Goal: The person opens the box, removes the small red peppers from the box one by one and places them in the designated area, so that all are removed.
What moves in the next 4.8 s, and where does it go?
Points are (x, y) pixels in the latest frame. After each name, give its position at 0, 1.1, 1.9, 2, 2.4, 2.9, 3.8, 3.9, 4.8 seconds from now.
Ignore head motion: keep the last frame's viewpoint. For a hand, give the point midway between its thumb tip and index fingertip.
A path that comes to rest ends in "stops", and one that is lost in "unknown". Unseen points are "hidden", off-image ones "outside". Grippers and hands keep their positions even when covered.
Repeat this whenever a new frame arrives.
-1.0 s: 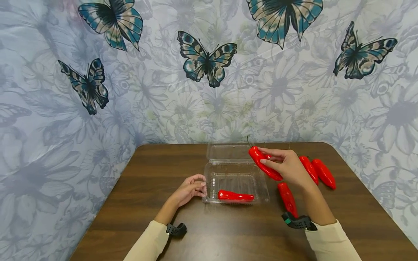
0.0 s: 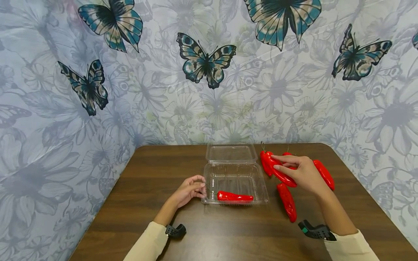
red pepper: (280, 171) (298, 185) (306, 192) (308, 194) (310, 200) (311, 204) stops
right hand: (275, 163) (295, 175) (305, 184) (305, 185) (307, 192) (308, 198) (307, 198) (306, 198) (310, 198)

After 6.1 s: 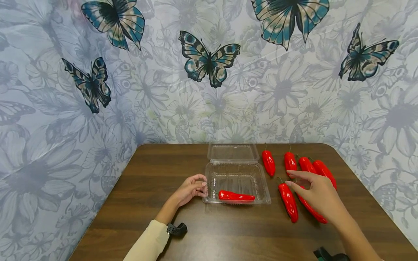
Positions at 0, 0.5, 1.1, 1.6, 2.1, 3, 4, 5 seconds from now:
red pepper: (236, 196) (236, 196) (236, 196) (236, 196) (236, 196) (234, 197) (234, 195) (236, 187)
right hand: (288, 180) (270, 180) (244, 186) (232, 183) (230, 186) (227, 194) (226, 193) (230, 179)

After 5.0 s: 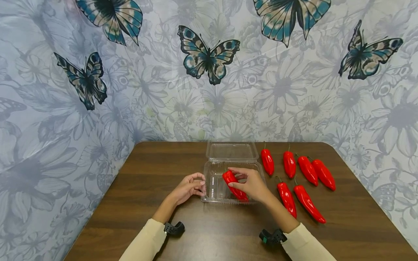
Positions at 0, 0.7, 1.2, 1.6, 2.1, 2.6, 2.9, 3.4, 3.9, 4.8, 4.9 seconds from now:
red pepper: (235, 186) (238, 182) (240, 181) (240, 180) (246, 176) (253, 174) (262, 176) (279, 179) (297, 184) (320, 194) (321, 195)
right hand: (228, 178) (233, 172) (236, 169) (238, 167) (243, 162) (250, 161) (260, 160) (276, 165) (294, 168) (318, 179) (319, 180)

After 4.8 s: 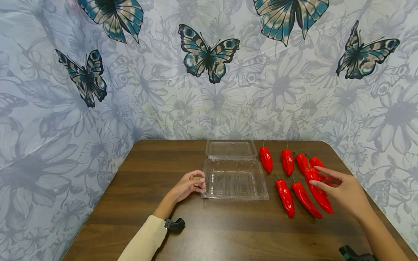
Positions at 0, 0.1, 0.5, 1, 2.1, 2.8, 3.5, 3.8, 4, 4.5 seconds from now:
red pepper: (318, 191) (319, 191) (321, 193) (324, 196) (326, 207) stops
left hand: (204, 180) (204, 180) (204, 180) (204, 181) (203, 181) (204, 181) (204, 180) (199, 172) (197, 170) (185, 159)
right hand: (316, 176) (317, 177) (319, 179) (321, 182) (321, 194) (321, 196) (321, 195) (322, 193) (323, 191) (333, 183)

